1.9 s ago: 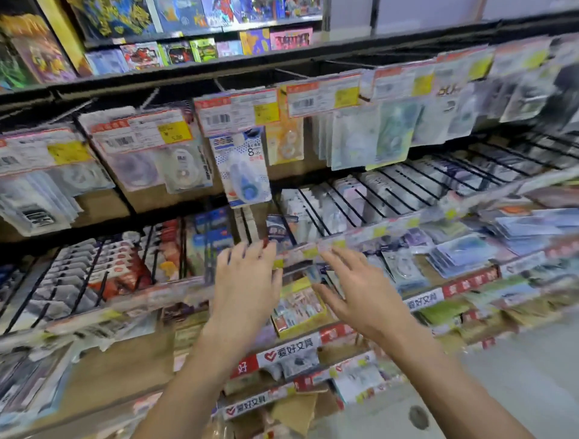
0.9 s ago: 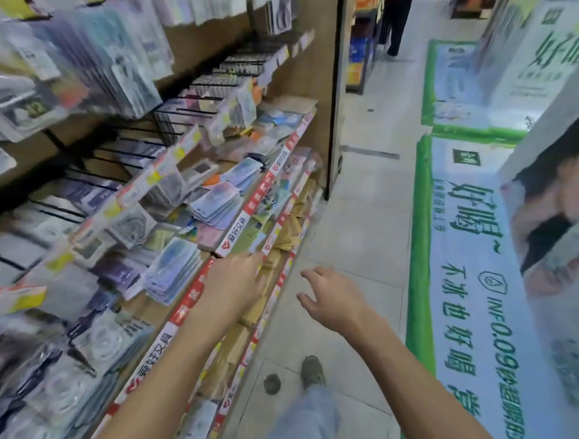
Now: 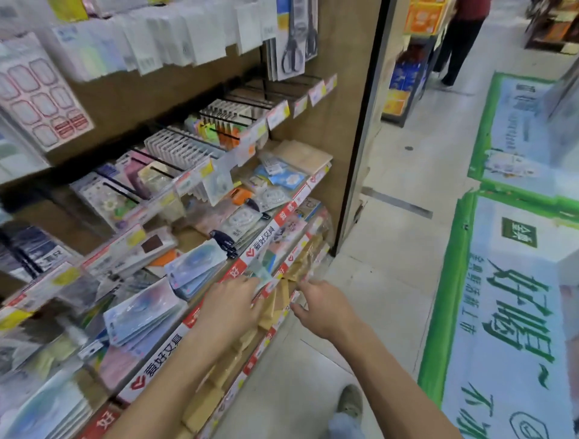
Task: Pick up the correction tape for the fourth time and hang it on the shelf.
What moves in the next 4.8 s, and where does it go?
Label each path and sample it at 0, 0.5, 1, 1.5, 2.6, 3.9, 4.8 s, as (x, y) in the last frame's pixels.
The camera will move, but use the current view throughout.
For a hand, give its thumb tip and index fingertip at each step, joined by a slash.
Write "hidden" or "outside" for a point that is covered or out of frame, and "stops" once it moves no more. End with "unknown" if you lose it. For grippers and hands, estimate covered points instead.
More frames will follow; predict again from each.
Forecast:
white correction tape pack with navy header: (271, 198) (271, 198) (271, 198) (271, 198) (290, 178) (308, 153) (282, 271)
white correction tape pack with navy header: hidden hidden hidden hidden (269, 195) (281, 175) (285, 308)
left hand: (264, 294)/(258, 288) (311, 229)/(303, 222) (302, 199)/(298, 200) (287, 193)/(276, 191) (290, 200)/(281, 208) (297, 170)/(275, 185) (295, 304)/(267, 327)
right hand: (293, 300)/(298, 292) (332, 241)/(332, 242) (322, 211)/(321, 212) (292, 189)/(291, 189) (298, 174)/(289, 171) (316, 154)/(310, 147) (298, 268)/(289, 256)

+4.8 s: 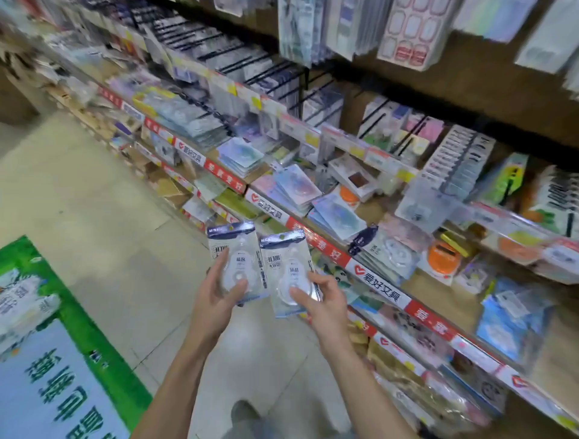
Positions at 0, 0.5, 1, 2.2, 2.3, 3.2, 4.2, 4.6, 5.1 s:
white correction tape pack with navy header: (289, 272) (85, 210) outside outside outside outside outside outside outside
white correction tape pack with navy header: (238, 262) (7, 218) outside outside outside outside outside stops
left hand: (246, 276)/(228, 247) (33, 240)/(3, 222) outside outside outside outside outside stops
right hand: (289, 290)/(305, 280) (82, 227)/(102, 198) outside outside outside outside outside outside outside

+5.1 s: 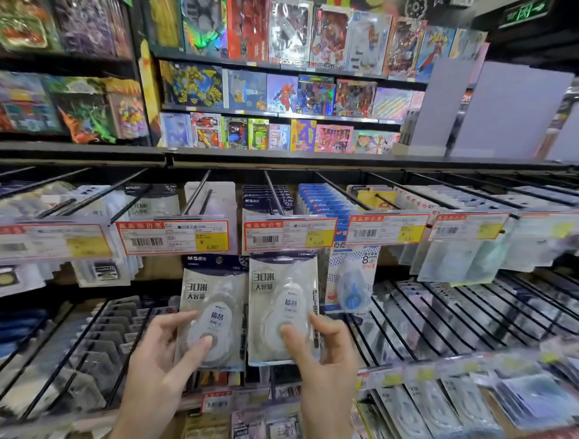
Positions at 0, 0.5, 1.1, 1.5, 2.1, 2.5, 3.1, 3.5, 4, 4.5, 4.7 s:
white correction tape pack with navy header: (283, 303) (284, 286) (284, 291) (285, 296) (277, 284) (278, 294) (273, 272) (271, 261) (266, 254) stops
white correction tape pack with navy header: (214, 312) (209, 309) (210, 306) (210, 316) (208, 317) (205, 319) (191, 324) (191, 321) (189, 320) (206, 322) (238, 326)
left hand: (210, 342)/(201, 317) (205, 336)/(196, 313) (204, 336)/(193, 309) (204, 346)/(196, 321) (203, 348)/(195, 323) (200, 350)/(190, 323) (186, 354)/(177, 330) (183, 355)/(176, 328) (182, 352)/(175, 325) (199, 357)/(192, 328) (228, 367)/(221, 334)
right hand: (279, 326)/(301, 324) (285, 308)/(307, 310) (289, 315)/(306, 311) (286, 317)/(306, 318) (280, 307)/(299, 299) (284, 323)/(298, 312) (275, 291)/(291, 283) (275, 273)/(292, 263) (268, 256)/(285, 251) (271, 270)/(288, 259) (277, 310)/(281, 298)

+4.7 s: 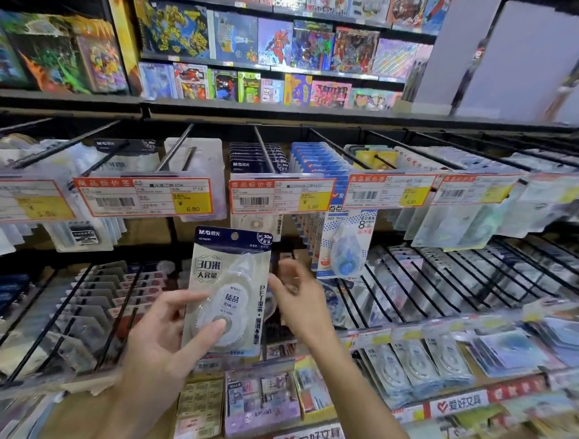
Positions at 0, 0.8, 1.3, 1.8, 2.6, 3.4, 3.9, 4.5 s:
white correction tape pack with navy header: (229, 291) (310, 256) (301, 269) (300, 270) (301, 273) (284, 257) (274, 239) (269, 223)
left hand: (220, 332)/(211, 299) (284, 291)/(272, 262) (284, 279)/(271, 251) (278, 270)/(264, 241) (273, 270)/(253, 269) (263, 265)/(246, 260) (259, 250)/(237, 242) (261, 231)/(240, 229)
right hand: (270, 274)/(274, 263) (304, 307)/(314, 319) (312, 326)/(305, 300) (306, 318)/(312, 306) (304, 319)/(314, 317) (307, 317)/(312, 316) (305, 318)/(316, 322) (304, 317)/(312, 320)

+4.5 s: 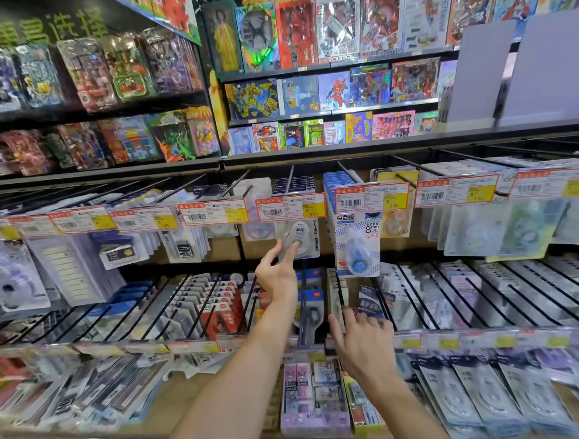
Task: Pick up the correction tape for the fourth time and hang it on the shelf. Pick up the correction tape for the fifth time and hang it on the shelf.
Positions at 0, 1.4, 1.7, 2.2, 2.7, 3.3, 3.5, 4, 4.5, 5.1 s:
white correction tape pack with navy header: (297, 234) (311, 253) hidden hidden hidden hidden hidden hidden hidden hidden
left hand: (296, 244)/(282, 243) outside outside unknown
right hand: (332, 314)/(345, 323) outside outside unknown

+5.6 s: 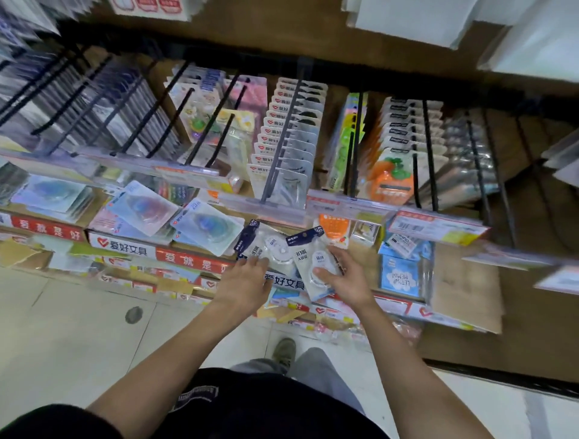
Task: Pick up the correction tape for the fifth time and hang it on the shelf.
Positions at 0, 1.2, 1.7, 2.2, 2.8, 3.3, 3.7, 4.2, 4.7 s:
white correction tape pack with navy header: (316, 262) (370, 289) (352, 296) (252, 310) outside outside outside outside outside
white correction tape pack with navy header: (268, 246) (277, 250) (295, 279) (167, 327) outside outside outside outside outside
left hand: (270, 275)/(266, 257) (295, 258)/(261, 245) (291, 290)/(287, 270) (159, 351)/(156, 323) outside outside outside outside outside
right hand: (314, 270)/(325, 250) (371, 298)/(383, 276) (357, 306)/(364, 287) (259, 315)/(260, 287) outside outside outside outside outside

